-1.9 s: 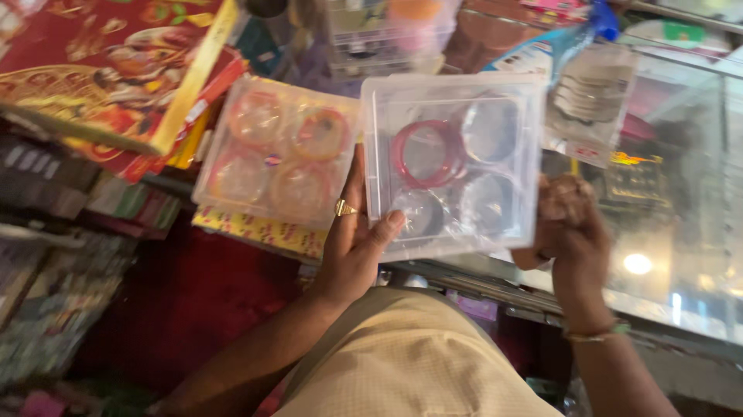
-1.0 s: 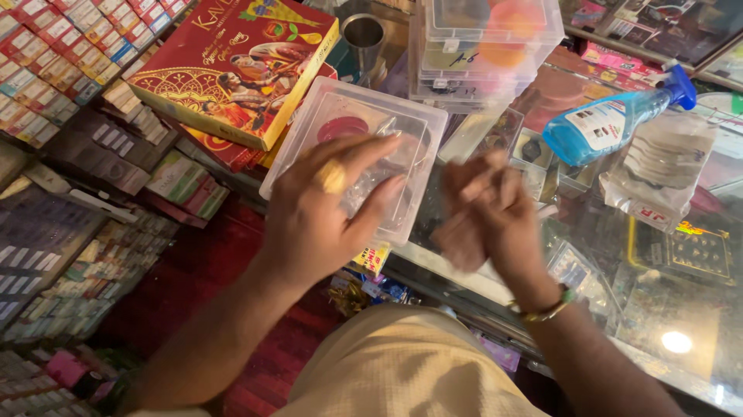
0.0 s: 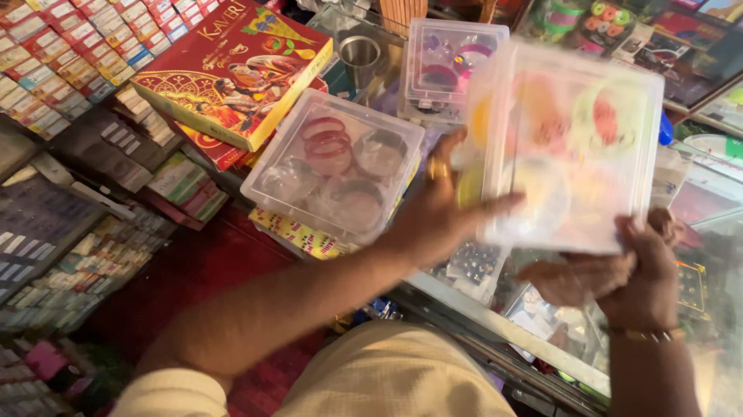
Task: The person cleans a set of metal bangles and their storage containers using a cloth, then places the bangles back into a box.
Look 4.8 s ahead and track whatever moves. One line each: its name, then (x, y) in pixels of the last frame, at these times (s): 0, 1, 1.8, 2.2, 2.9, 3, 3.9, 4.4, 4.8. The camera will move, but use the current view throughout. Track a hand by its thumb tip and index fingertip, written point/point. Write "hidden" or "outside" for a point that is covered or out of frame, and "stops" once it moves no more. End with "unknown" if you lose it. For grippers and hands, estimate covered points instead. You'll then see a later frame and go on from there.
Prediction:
clear labelled box with multicoloured bangles: (563, 148) (480, 237) (478, 221) (495, 233) (515, 214) (515, 212) (469, 213) (496, 229) (489, 228)
brown cloth: (586, 272) (488, 189) (522, 174) (558, 183) (497, 265) (541, 247) (510, 178) (498, 235) (492, 300)
left hand: (510, 196)/(460, 129) (444, 268)/(427, 214) (447, 270)/(427, 196) (454, 283)/(446, 213) (452, 278)/(444, 222) (454, 277)/(435, 202) (448, 251)/(442, 198) (440, 236)/(445, 197) (429, 232)/(445, 235)
right hand: (626, 224)/(625, 208) (453, 210)/(456, 176) (526, 193)/(521, 166) (555, 187)/(548, 178) (461, 295)/(472, 262) (495, 274)/(532, 237) (549, 191)/(549, 172) (456, 297)/(465, 258) (522, 316)/(518, 301)

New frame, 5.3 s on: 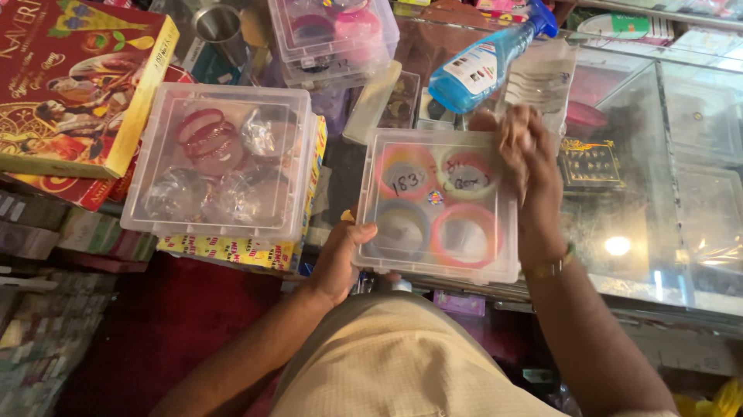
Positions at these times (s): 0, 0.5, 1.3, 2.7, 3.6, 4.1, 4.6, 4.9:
clear labelled box with multicoloured bangles: (439, 204) (408, 181) (442, 172) (155, 139) stops
clear plastic box with purple and pink bangles: (332, 28) (332, 28) (332, 28) (332, 28) (427, 190) (433, 191) (471, 164) (433, 213)
brown cloth: (511, 148) (474, 269) hidden (388, 80) (507, 280) (438, 176) (410, 175) (511, 138)
left hand: (367, 228)/(394, 213) (346, 211)/(374, 205) (321, 246)/(316, 158) (377, 303)/(382, 256) (385, 224)/(395, 207) (410, 256)/(402, 219) (411, 269)/(406, 234) (398, 272)/(385, 221)
right hand: (529, 147)/(520, 117) (504, 231)/(496, 201) (494, 246)/(482, 224) (378, 9)/(390, 45) (516, 224)/(502, 229) (424, 202)/(438, 150) (355, 256)/(366, 216) (504, 136)/(500, 137)

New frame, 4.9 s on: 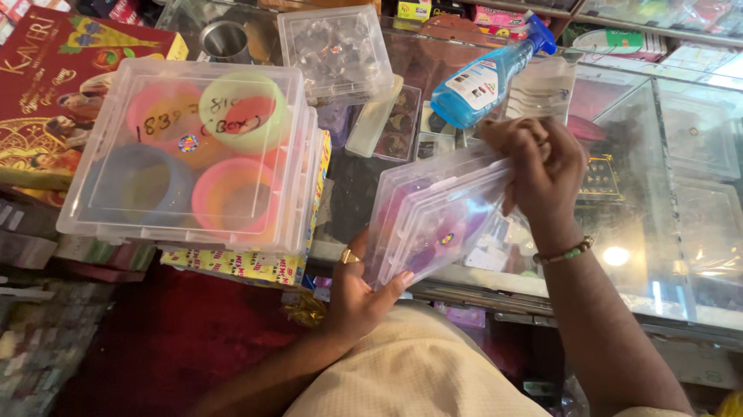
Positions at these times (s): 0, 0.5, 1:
clear plastic box with purple and pink bangles: (441, 218) (411, 208) (435, 173)
brown cloth: (517, 145) (487, 236) (414, 208)
left hand: (408, 276)/(395, 226) (385, 267)/(370, 220) (412, 254)/(399, 210)
right hand: (510, 143)/(506, 144) (486, 226)/(477, 221) (430, 241)/(433, 207)

